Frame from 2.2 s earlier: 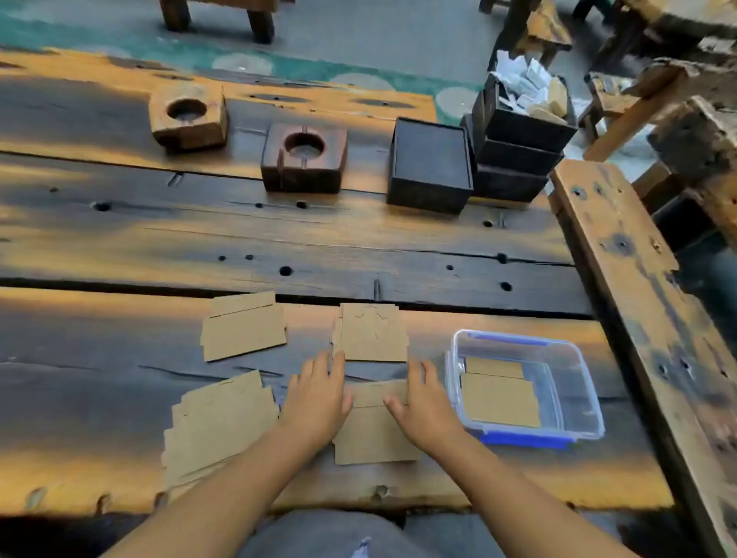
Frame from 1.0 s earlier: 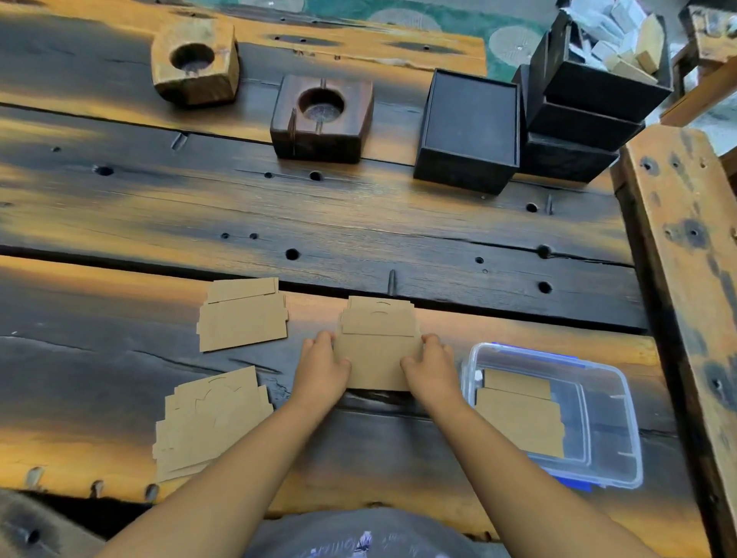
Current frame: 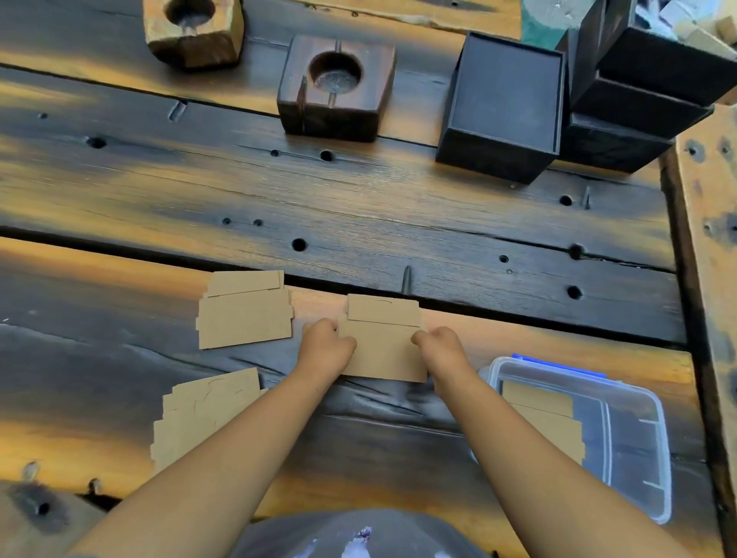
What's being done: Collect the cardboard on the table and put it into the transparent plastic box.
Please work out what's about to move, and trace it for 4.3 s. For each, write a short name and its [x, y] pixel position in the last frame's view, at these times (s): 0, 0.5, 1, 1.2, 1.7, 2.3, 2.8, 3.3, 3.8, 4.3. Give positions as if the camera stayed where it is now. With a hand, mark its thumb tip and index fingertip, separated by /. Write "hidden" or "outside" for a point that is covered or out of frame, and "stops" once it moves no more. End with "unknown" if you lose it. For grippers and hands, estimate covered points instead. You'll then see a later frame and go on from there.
brown cardboard pieces: [382, 338] [244, 314] [225, 311] [215, 312] [169, 359] [180, 444] [182, 445] [319, 428] [602, 470] [611, 456]
left hand: [346, 344]/[346, 347] [215, 325]/[230, 316] [202, 323]/[206, 313] [203, 319]/[205, 315] [146, 387]/[150, 371] [153, 466]/[158, 445] [180, 452]/[169, 444] [298, 423]/[281, 406] [529, 447]/[501, 422] [539, 448]/[518, 422]
right hand: [415, 336]/[415, 339] [294, 307]/[293, 310] [277, 304]/[287, 301] [273, 307]/[279, 309] [256, 348]/[248, 344] [265, 423]/[252, 415] [248, 424]/[261, 413] [374, 408]/[385, 398] [611, 447]/[612, 437] [612, 449]/[606, 437]

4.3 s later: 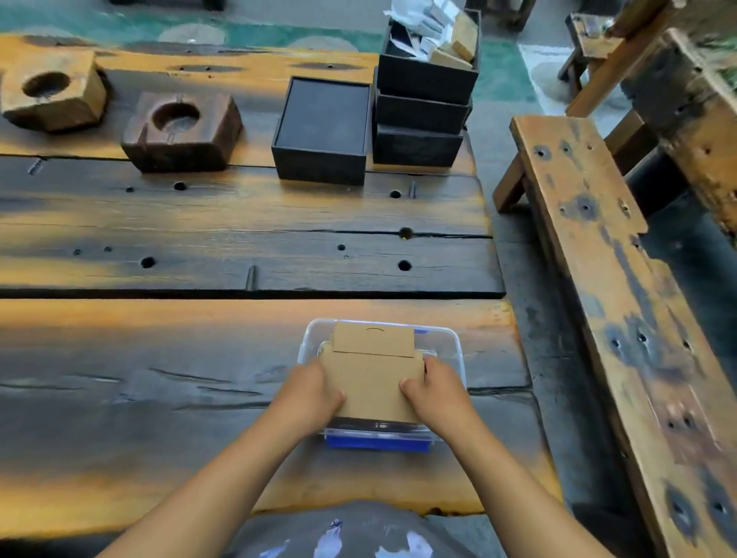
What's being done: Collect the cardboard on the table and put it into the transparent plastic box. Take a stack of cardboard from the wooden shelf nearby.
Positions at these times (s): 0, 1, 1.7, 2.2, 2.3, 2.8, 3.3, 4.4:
brown cardboard pieces: [372, 373] [382, 383] [401, 345] stops
left hand: [339, 390]/[330, 375] [352, 389]/[354, 364] outside unknown
right hand: [406, 379]/[410, 373] [409, 404]/[419, 394] outside unknown

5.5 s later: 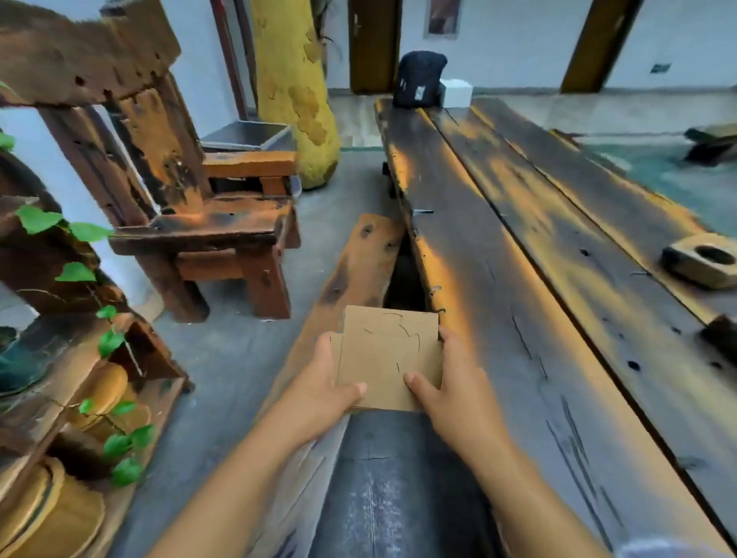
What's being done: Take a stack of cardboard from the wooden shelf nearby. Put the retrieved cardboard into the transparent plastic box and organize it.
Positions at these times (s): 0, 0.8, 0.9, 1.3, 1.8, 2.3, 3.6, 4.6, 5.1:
thick stack of die-cut cardboard: [388, 358] [593, 459] [620, 490] outside outside outside outside outside outside
left hand: [360, 387]/[352, 346] [556, 451]/[572, 401] [581, 477]/[603, 428] outside outside outside outside outside outside
right hand: [407, 375]/[431, 326] [610, 486]/[646, 486] [639, 522]/[681, 528] outside outside outside outside outside outside

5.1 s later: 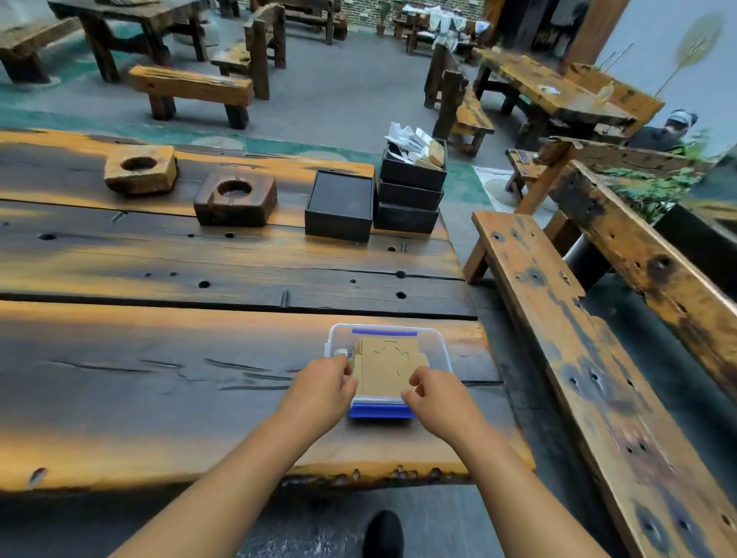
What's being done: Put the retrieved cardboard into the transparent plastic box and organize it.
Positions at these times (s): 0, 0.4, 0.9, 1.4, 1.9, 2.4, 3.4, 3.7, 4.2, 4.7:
left hand: [353, 371]/[350, 374] [373, 366]/[362, 355] [382, 374]/[359, 357] [382, 375]/[364, 369] [397, 353]/[370, 366] [382, 370]/[357, 371] [378, 367]/[352, 369] [375, 371]/[348, 363] [368, 370]/[371, 356] [363, 348]/[366, 343]
right hand: [404, 386]/[411, 376] [423, 368]/[429, 355] [401, 383]/[409, 362] [392, 366]/[404, 366] [387, 352]/[411, 362] [386, 346]/[405, 364] [390, 366]/[405, 356] [386, 368]/[406, 364] [406, 381]/[398, 372] [398, 363]/[396, 363]

